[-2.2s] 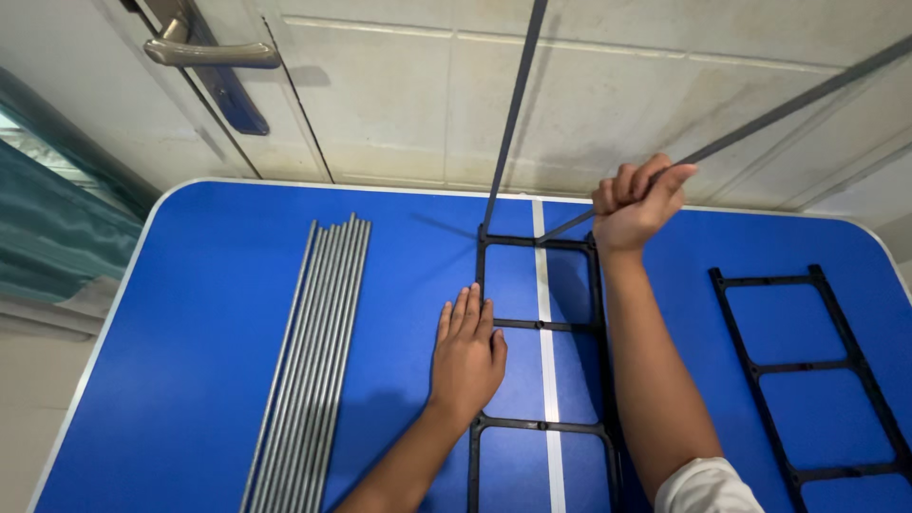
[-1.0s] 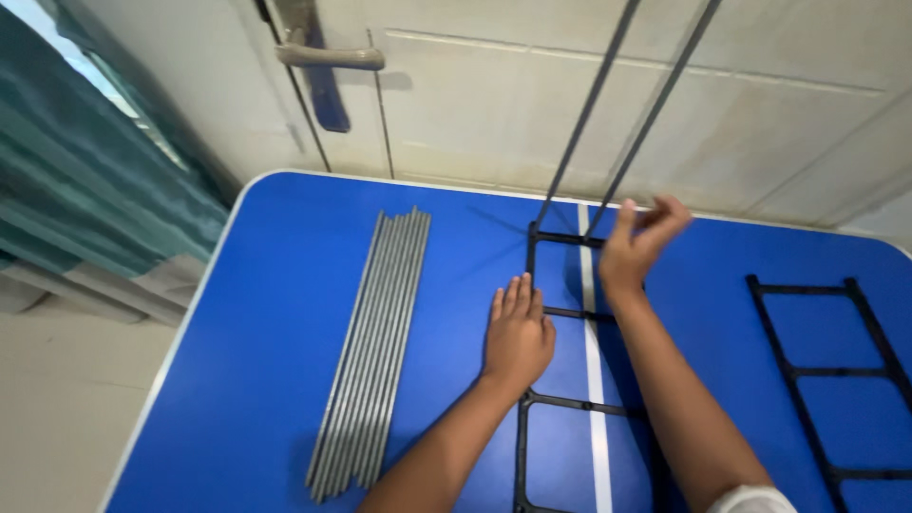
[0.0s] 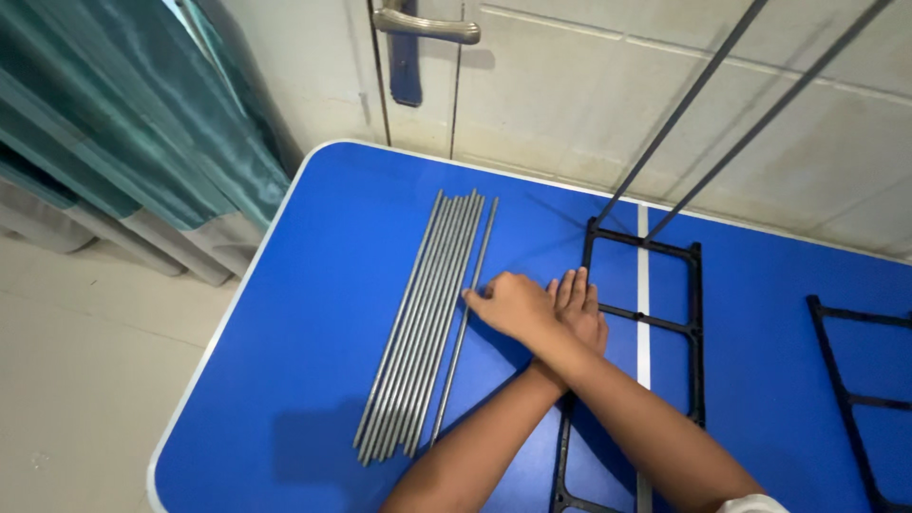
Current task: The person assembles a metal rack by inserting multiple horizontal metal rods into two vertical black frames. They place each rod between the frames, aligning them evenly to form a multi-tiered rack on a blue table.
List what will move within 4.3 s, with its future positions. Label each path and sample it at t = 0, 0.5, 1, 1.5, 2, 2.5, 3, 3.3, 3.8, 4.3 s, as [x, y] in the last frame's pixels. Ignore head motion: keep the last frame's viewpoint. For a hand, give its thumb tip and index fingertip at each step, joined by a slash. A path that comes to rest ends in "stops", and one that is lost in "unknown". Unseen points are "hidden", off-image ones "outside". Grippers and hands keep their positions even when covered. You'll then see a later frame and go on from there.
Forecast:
black ladder-shaped frame: [633, 413] [633, 413] [633, 413] [633, 413] [633, 413] [633, 413] [633, 413] [633, 413] [607, 409] [524, 400]
black ladder-shaped frame: [881, 435] [881, 435] [881, 435] [881, 435] [881, 435] [881, 435] [881, 435] [881, 435] outside [885, 508]
silver metal rod: [678, 107] [678, 107] [678, 107] [678, 107] [678, 107] [678, 107] [678, 107] [678, 107] [678, 107] [772, 141]
silver metal rod: [767, 117] [767, 117] [767, 117] [767, 117] [767, 117] [767, 117] [767, 117] [767, 117] [767, 117] [803, 205]
silver metal rod: [465, 321] [559, 227] outside outside outside [908, 154] [878, 146] [846, 151] [846, 151] [823, 275]
left hand: [599, 316]/[588, 285] [602, 319]/[589, 281] [601, 320]/[593, 289] [602, 317]/[594, 287] [607, 310]/[604, 282] [608, 312]/[604, 283] [605, 315]/[600, 286] [593, 320]/[594, 280] [572, 309]/[581, 271] [534, 278]/[541, 236]
right hand: [468, 293]/[488, 305] [541, 242]/[534, 247] outside outside/[898, 246] outside/[876, 235] [872, 193]/[813, 218] [902, 173]/[822, 212] [793, 245]/[808, 217] outside outside

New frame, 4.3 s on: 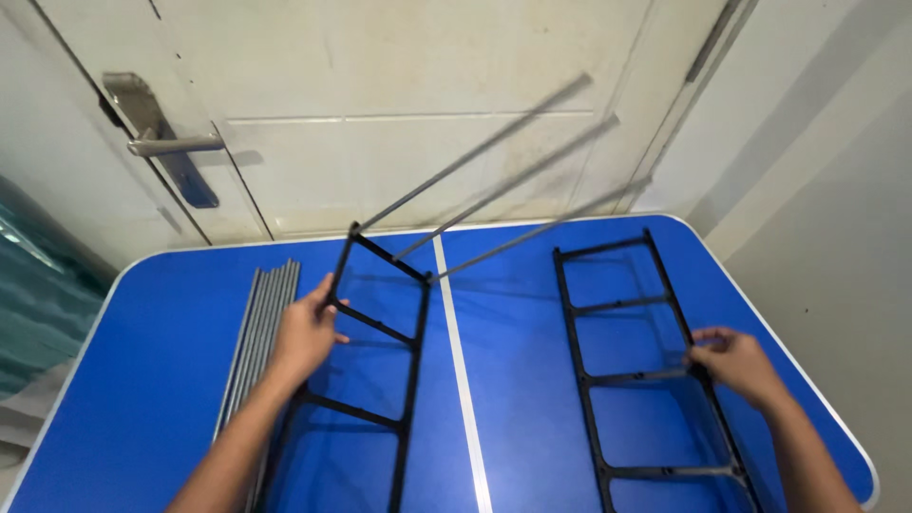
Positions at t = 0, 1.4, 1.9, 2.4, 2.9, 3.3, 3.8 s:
black ladder-shaped frame: [353, 406] [296, 399] [335, 361] stops
black ladder-shaped frame: [644, 376] [624, 378] [628, 387] [608, 381] [626, 390] stops
silver metal rod: [473, 154] [445, 233] stops
silver metal rod: [506, 188] [442, 262] stops
silver metal rod: [542, 229] [444, 278] stops
left hand: [336, 305]/[332, 271] [329, 292]/[329, 250] [484, 311]/[496, 298] [557, 333]/[554, 317] [572, 321]/[569, 315] [582, 327]/[570, 318] [539, 281]/[540, 259]
right hand: [690, 348]/[689, 338] [635, 289]/[619, 284] [609, 244]/[603, 244] [574, 260]/[595, 250] [586, 257]/[602, 258] [577, 262]/[577, 254] [567, 265]/[570, 250]

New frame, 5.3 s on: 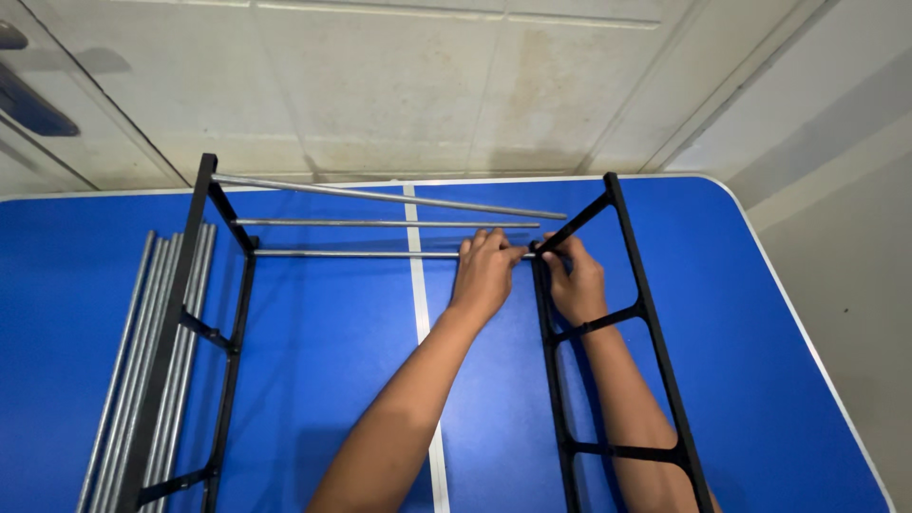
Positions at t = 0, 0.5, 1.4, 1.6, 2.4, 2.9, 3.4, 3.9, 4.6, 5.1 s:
black ladder-shaped frame: [627, 450] [618, 452] [615, 434] [614, 434] [605, 429] stops
silver metal rod: [389, 197] [389, 197] [389, 197] [389, 197] [389, 197] [384, 189] [386, 179] [382, 176] stops
left hand: [514, 259]/[526, 250] [520, 258]/[527, 251] [506, 218]/[502, 211] [506, 219]/[503, 210] [512, 220]/[514, 209] [525, 196]/[541, 195] [527, 183]/[543, 183] [526, 176]/[548, 174] stops
right hand: [547, 253]/[549, 235] [541, 252]/[545, 236] [550, 237]/[563, 215] [551, 236]/[565, 211] [544, 230]/[553, 212] [544, 233]/[556, 208] [582, 202]/[587, 171] stops

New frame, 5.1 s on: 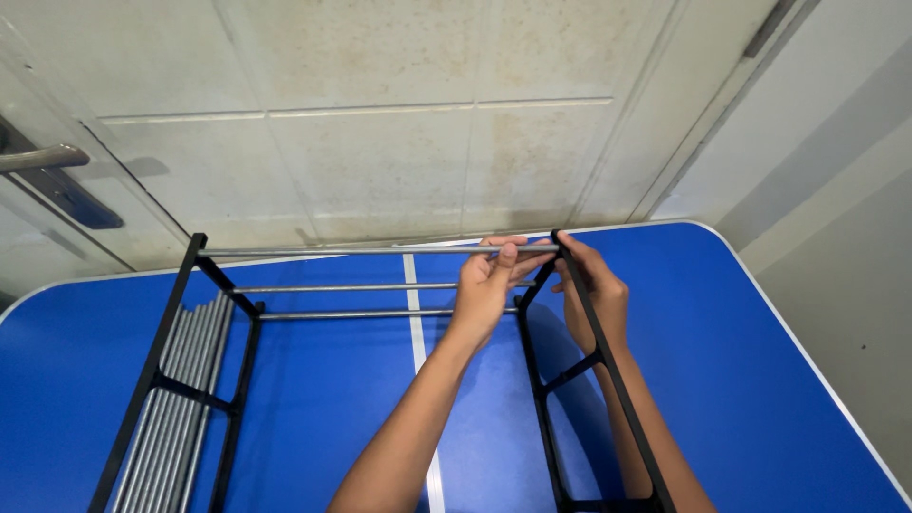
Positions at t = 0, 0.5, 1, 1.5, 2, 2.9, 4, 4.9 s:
black ladder-shaped frame: [168, 477] [168, 477] [168, 477] [168, 477] [168, 477] outside outside outside
black ladder-shaped frame: [610, 496] [606, 500] [605, 502] [603, 475] [596, 474] outside stops
silver metal rod: [378, 251] [378, 249] [378, 257] [400, 257] [411, 261] [322, 293] [347, 288] [334, 288]
left hand: [509, 244]/[525, 242] [517, 247]/[533, 244] [519, 247]/[536, 243] [456, 235]/[455, 226] [237, 272]/[227, 266] [210, 275]/[217, 269] [189, 277]/[175, 252] [195, 280]/[188, 257]
right hand: [559, 261]/[562, 233] [558, 264]/[562, 234] [557, 264]/[563, 235] [564, 264]/[567, 241] [564, 275]/[569, 249] [279, 317]/[263, 282] [300, 291]/[282, 268] [317, 309]/[282, 264]

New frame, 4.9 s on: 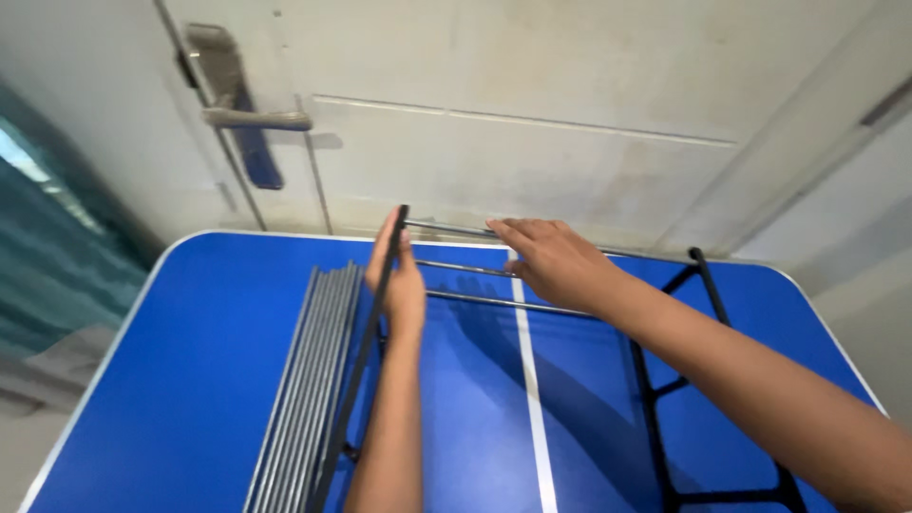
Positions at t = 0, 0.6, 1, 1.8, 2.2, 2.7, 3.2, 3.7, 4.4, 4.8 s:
black ladder-shaped frame: [349, 445] [372, 424] [387, 420] [370, 425] [360, 425] [373, 413] [382, 412] [387, 409] [372, 416] [436, 444]
black ladder-shaped frame: [727, 487] [720, 484] [729, 469] [726, 477] [723, 491] [729, 490] [738, 472] [735, 459] [712, 471] [726, 487]
silver metal rod: [550, 242] [566, 221] [578, 215] [559, 222] [561, 224] [568, 219] [579, 213] [588, 204] [567, 218] [627, 241]
silver metal rod: [533, 278] [523, 270] [528, 264] [529, 268] [529, 271] [538, 266] [549, 257] [561, 248] [551, 256] [608, 280]
silver metal rod: [510, 304] [508, 299] [510, 295] [509, 297] [510, 300] [518, 295] [529, 288] [540, 277] [537, 285] [589, 310]
left hand: [403, 228]/[395, 209] [408, 219]/[398, 201] [416, 223]/[405, 204] [410, 248]/[398, 240] [410, 255]/[409, 269] [417, 250]/[403, 239] [417, 242]/[400, 223] [420, 244]/[403, 221] [430, 281]/[398, 263] [562, 293]/[510, 263]
right hand: [513, 263]/[494, 221] [704, 280]/[692, 255] [713, 268]/[687, 251] [644, 293]/[636, 287] [636, 308]/[634, 301] [655, 299]/[651, 289] [697, 277]/[682, 260] [733, 272]/[697, 247] [665, 301]/[634, 295] [778, 307]/[738, 297]

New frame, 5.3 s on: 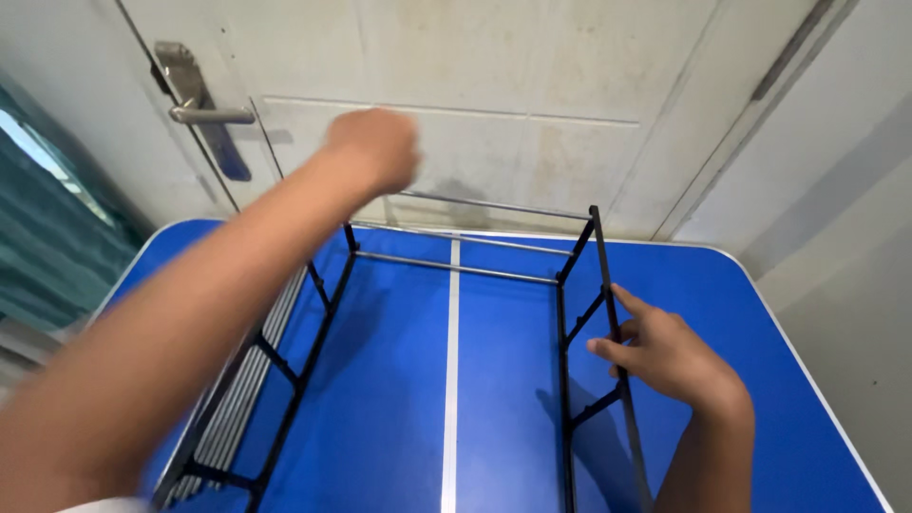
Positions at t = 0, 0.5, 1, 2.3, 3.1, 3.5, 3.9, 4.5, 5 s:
black ladder-shaped frame: [278, 362] [273, 365] [271, 358] [316, 362] [316, 362] [316, 362] [332, 372] [339, 369] [341, 372]
black ladder-shaped frame: [596, 408] [598, 379] [590, 341] stops
silver metal rod: [467, 202] [443, 195] [423, 176] [449, 176] stops
silver metal rod: [462, 238] [439, 235] [423, 213] [449, 213] stops
silver metal rod: [456, 268] [435, 261] [421, 242] [447, 242] stops
silver metal rod: hidden hidden hidden [269, 349] [387, 262] [479, 260] [472, 290] [471, 297] [466, 298]
left hand: [408, 158]/[395, 156] [298, 289]/[311, 269] [319, 265]/[315, 244] [270, 350]/[264, 339] [298, 293]/[317, 272] [305, 263]/[307, 253] [349, 316]/[343, 301] [355, 319]/[352, 307] [354, 315]/[352, 314]
right hand: [585, 343]/[613, 286] [591, 311]/[608, 269] [566, 272]/[577, 232] [322, 290]/[318, 265] [399, 270]/[387, 254] [462, 266]/[462, 257] [451, 300]/[443, 291] [444, 304]/[442, 297] [442, 303]/[440, 298]

